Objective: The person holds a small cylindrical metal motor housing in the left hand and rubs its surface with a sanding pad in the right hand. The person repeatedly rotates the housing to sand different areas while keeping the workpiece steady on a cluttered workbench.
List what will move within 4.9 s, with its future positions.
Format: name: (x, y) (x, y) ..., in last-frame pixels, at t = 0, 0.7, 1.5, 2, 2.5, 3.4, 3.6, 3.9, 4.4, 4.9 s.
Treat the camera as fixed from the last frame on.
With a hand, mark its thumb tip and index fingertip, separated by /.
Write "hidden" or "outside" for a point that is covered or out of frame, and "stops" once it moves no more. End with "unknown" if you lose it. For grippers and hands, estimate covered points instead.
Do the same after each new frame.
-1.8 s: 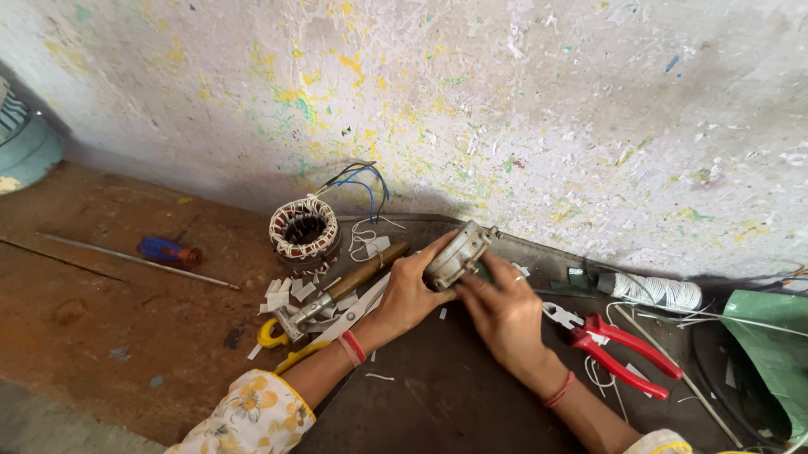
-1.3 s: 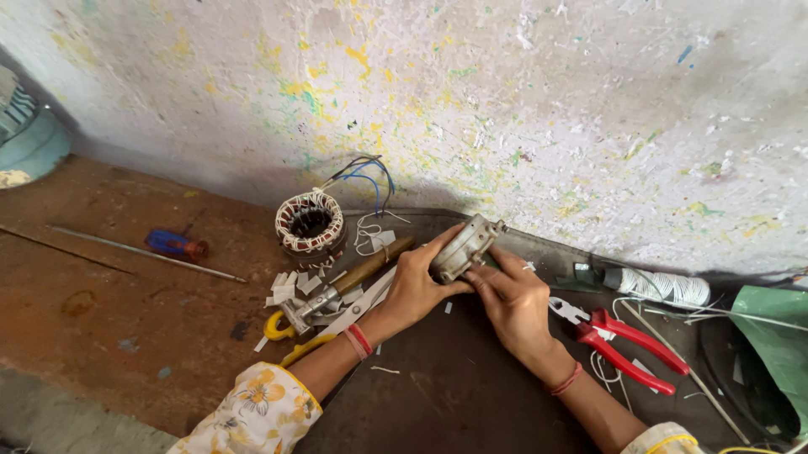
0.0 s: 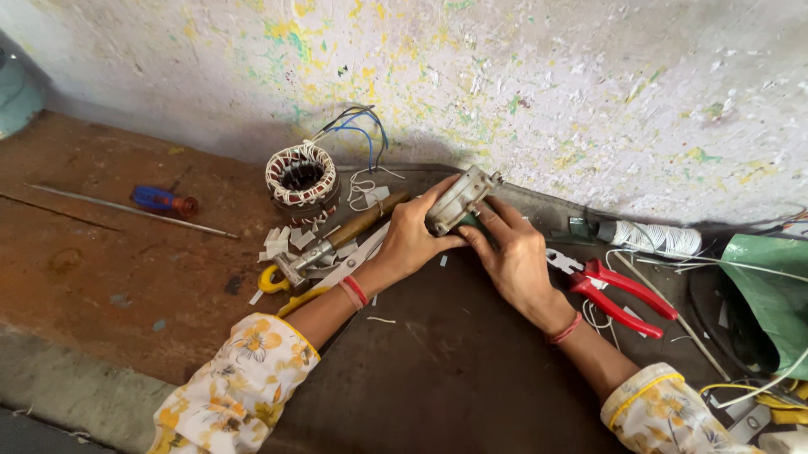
small green-backed sandpaper piece: (475, 222) (491, 223) hidden hidden (492, 226) (485, 220) (483, 219) (488, 222) (496, 226) hidden
right hand: (465, 235)/(478, 206) (480, 204)/(472, 211) (482, 201)/(479, 206) (488, 200)/(476, 209) (486, 208)/(481, 203) (485, 208)/(486, 201) (469, 238)/(475, 219) (478, 223)/(479, 205) (498, 204)/(478, 219) (481, 210)/(482, 201)

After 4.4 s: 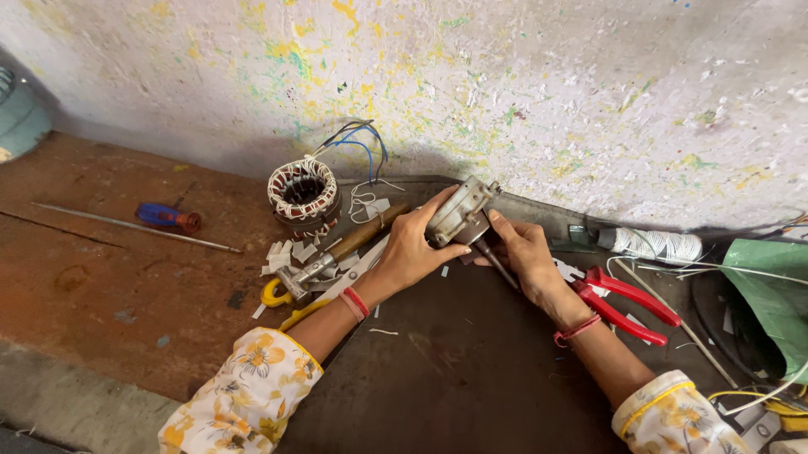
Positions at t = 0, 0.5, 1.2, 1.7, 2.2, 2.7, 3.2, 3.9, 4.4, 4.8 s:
small green-backed sandpaper piece: (495, 235) hidden hidden hidden hidden (479, 231) (481, 231) (478, 233) (494, 235) (476, 229)
right hand: (496, 213)/(477, 228) (479, 219)/(480, 210) (475, 220)/(481, 206) (487, 213)/(485, 217) (481, 223)/(486, 209) (471, 247)/(477, 237) (477, 253)/(476, 237) (470, 248)/(464, 236) (496, 218)/(484, 210) (472, 244)/(476, 226)

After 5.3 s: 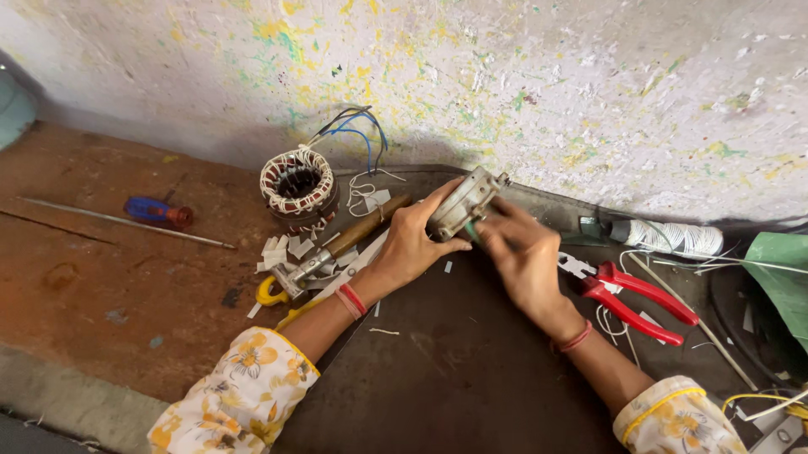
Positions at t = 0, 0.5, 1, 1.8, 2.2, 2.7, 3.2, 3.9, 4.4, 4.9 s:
small green-backed sandpaper piece: (477, 230) hidden hidden hidden hidden hidden hidden hidden (502, 224) hidden
right hand: (483, 229)/(482, 216) (492, 209)/(488, 209) (485, 212)/(484, 203) (492, 210)/(491, 202) (492, 209)/(487, 213) (485, 215)/(483, 206) (479, 235)/(481, 221) (488, 206)/(485, 198) (500, 204)/(494, 202) (488, 208)/(484, 203)

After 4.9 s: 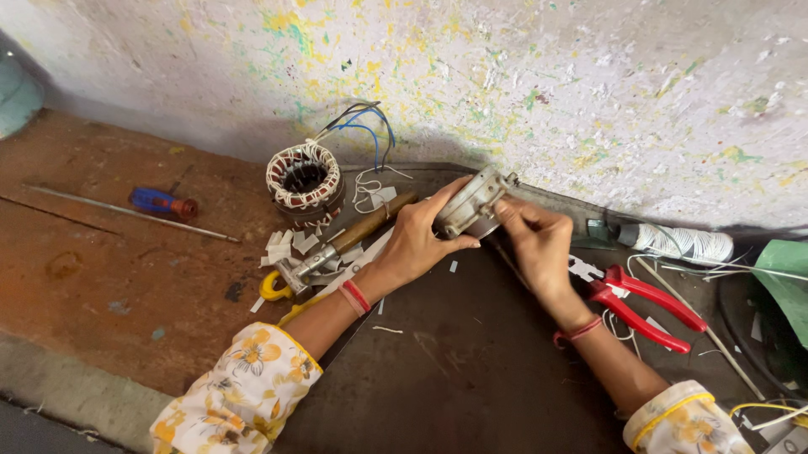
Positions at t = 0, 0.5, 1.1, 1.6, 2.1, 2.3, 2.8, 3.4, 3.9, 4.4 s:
small green-backed sandpaper piece: hidden hidden (510, 212) (534, 227) (506, 234) (505, 236) (503, 237) (498, 234) (508, 260) (498, 246)
right hand: (496, 208)/(492, 202) (490, 224)/(489, 209) (513, 227)/(501, 196) (535, 223)/(531, 202) (504, 211)/(498, 205) (505, 215)/(505, 202) (496, 215)/(499, 200) (497, 205)/(497, 200) (506, 245)/(515, 232) (482, 256)/(505, 229)

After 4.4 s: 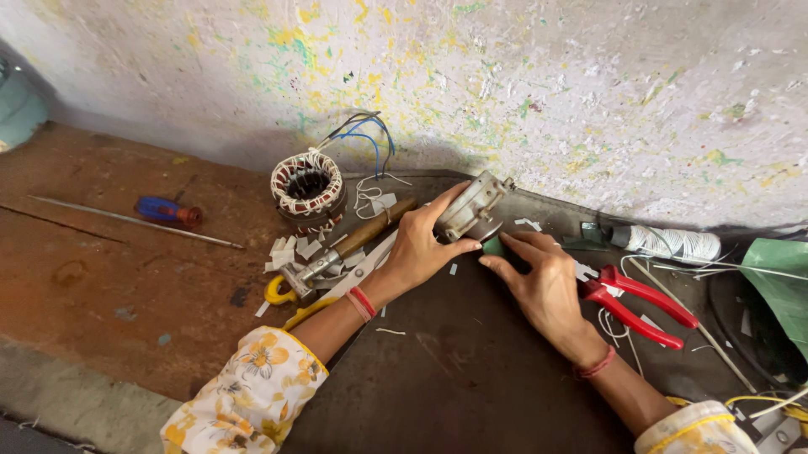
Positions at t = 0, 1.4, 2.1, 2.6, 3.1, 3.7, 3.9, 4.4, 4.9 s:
small green-backed sandpaper piece: (499, 250) (504, 256) (520, 277) (502, 249) (509, 250) (511, 249) (530, 263) (511, 248) (508, 246)
right hand: (484, 260)/(505, 233) (516, 263)/(500, 236) (500, 293)/(517, 260) (486, 248)/(494, 239) (485, 265)/(497, 242) (493, 260)/(505, 246) (506, 277)/(512, 252) (503, 255)/(504, 243) (491, 250)/(511, 226)

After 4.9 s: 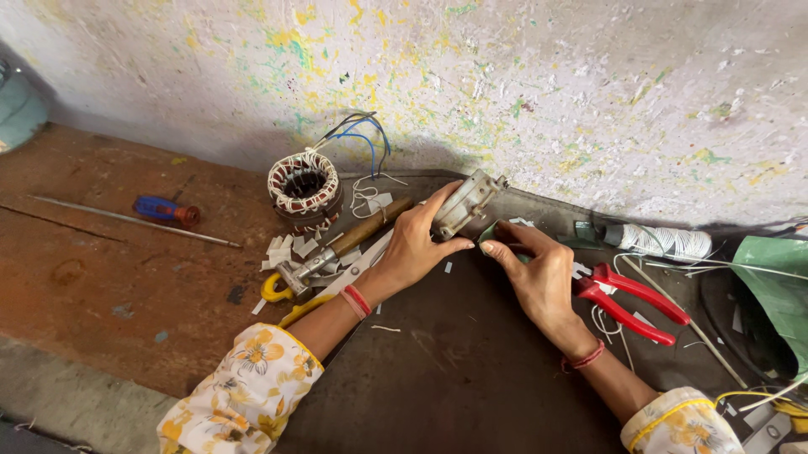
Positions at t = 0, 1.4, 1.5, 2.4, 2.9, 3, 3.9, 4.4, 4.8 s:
small green-backed sandpaper piece: (502, 243) (505, 243) (504, 247) (494, 261) (478, 260) stops
right hand: (485, 248)/(505, 223) (507, 242)/(505, 225) (508, 240)/(505, 224) (491, 256)/(496, 237) (481, 248)/(496, 240) (478, 250)/(496, 245) (474, 242)/(477, 251) (479, 242)/(490, 244) (482, 254)/(498, 258)

